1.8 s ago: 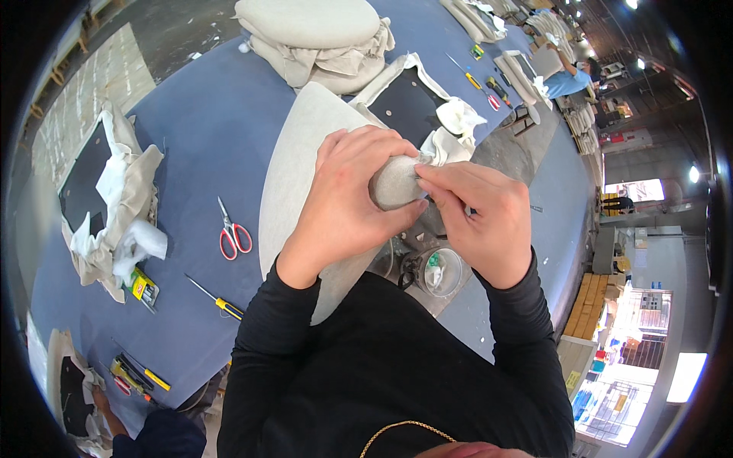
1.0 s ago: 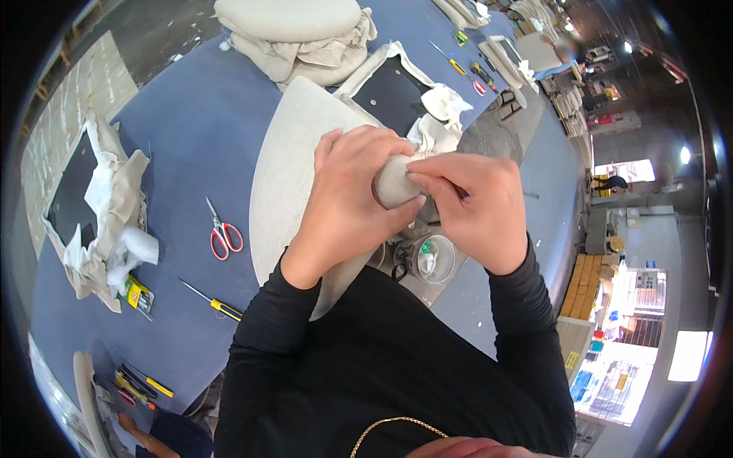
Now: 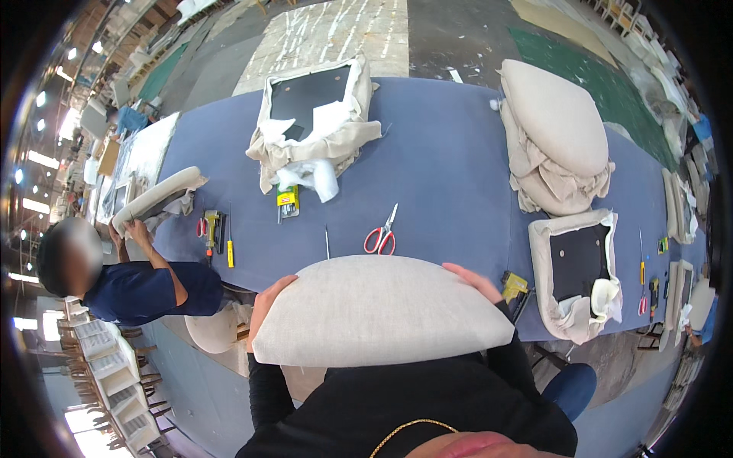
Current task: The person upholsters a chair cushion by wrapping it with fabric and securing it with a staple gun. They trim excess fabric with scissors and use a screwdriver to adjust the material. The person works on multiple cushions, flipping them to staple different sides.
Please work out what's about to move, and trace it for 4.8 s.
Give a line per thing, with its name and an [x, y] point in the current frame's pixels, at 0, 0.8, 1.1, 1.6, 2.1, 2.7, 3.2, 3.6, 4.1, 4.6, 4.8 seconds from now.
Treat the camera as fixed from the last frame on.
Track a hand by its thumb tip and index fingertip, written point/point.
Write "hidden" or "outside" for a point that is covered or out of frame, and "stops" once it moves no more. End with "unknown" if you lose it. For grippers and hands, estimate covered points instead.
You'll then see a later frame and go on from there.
finished beige seat cushion: [381, 311] [437, 131] [445, 138] stops
white face mask: hidden hidden hidden hidden hidden hidden hidden outside [527, 350] [493, 333] [491, 313]
left hand: [298, 296]/[295, 274] [415, 158]/[403, 137] [417, 108]/[395, 95] [433, 92]/[417, 77] [415, 234]/[414, 216] unknown
right hand: [474, 265]/[451, 261] [459, 161]/[473, 144] [469, 116]/[484, 105] [457, 95]/[465, 84] [444, 231]/[451, 215] [445, 320]/[447, 308] [454, 351]/[457, 335] outside [533, 366]/[540, 364] [494, 332]/[503, 311] [493, 317]/[502, 307]

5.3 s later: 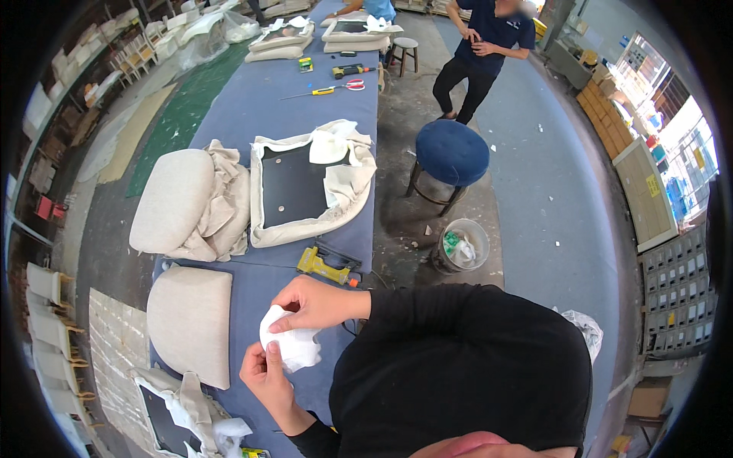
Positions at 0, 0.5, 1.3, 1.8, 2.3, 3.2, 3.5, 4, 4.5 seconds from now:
white face mask: [290, 339] [266, 339] [230, 386] [192, 400] [215, 436] hidden hidden hidden hidden
left hand: [271, 343]/[271, 339] [248, 352]/[252, 351] [241, 382]/[235, 369] [186, 391]/[166, 390] [131, 393]/[126, 385] [134, 376]/[132, 373] [158, 356]/[157, 355] [161, 418]/[160, 411] [266, 413]/[269, 410]
right hand: [277, 333]/[273, 325] [272, 339]/[273, 334] [227, 393]/[224, 387] [221, 396]/[217, 388] [236, 411]/[235, 405] [244, 427]/[270, 424] outside [259, 457]/[242, 452] [357, 326]/[348, 318]

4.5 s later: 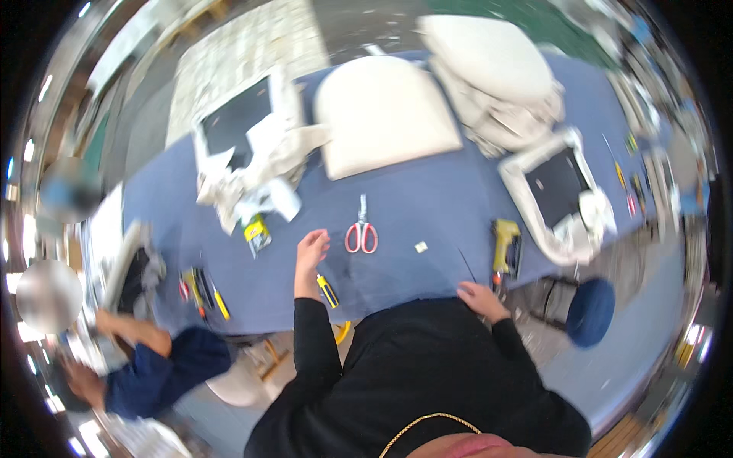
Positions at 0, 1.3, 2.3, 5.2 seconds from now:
beige seat cushion with loose fabric: [490, 64] [492, 31] [397, 237] [424, 333]
left hand: [324, 230]/[326, 229] [356, 177]/[355, 178] [301, 303]/[283, 272] [342, 432]/[333, 411]
right hand: [458, 294]/[460, 281] [521, 30]/[541, 37] [484, 202]/[491, 180] [584, 259]/[594, 187]

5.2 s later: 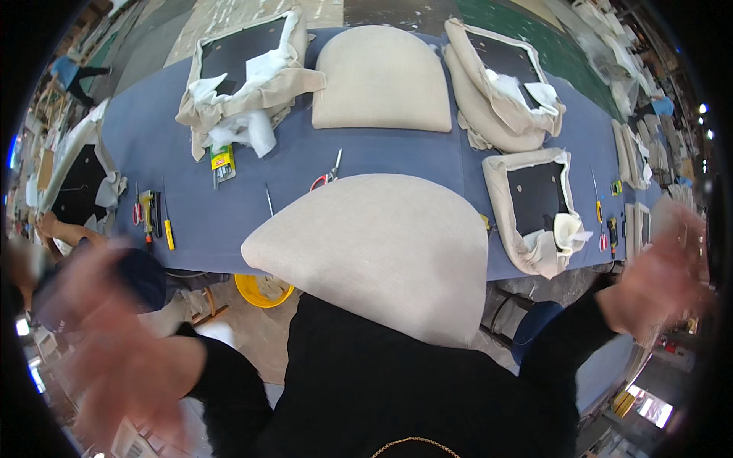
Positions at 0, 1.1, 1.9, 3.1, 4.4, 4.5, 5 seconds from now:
beige seat cushion with loose fabric: [378, 254] [425, 149] [363, 163] [388, 147] [377, 140] [374, 136] [378, 130]
yellow-handled screwdriver: [270, 204] [270, 204] [200, 227] [361, 155] [348, 143] [355, 143] [358, 136]
left hand: [249, 373]/[235, 322] [332, 205]/[323, 193] [290, 219]/[275, 209] [338, 187]/[337, 158] [333, 172]/[330, 143] [346, 170]/[343, 144] [345, 166]/[341, 139]
right hand: [566, 240]/[589, 152] [538, 112]/[515, 98] [527, 140]/[528, 109] [442, 81]/[428, 53] [424, 79]/[415, 51] stops

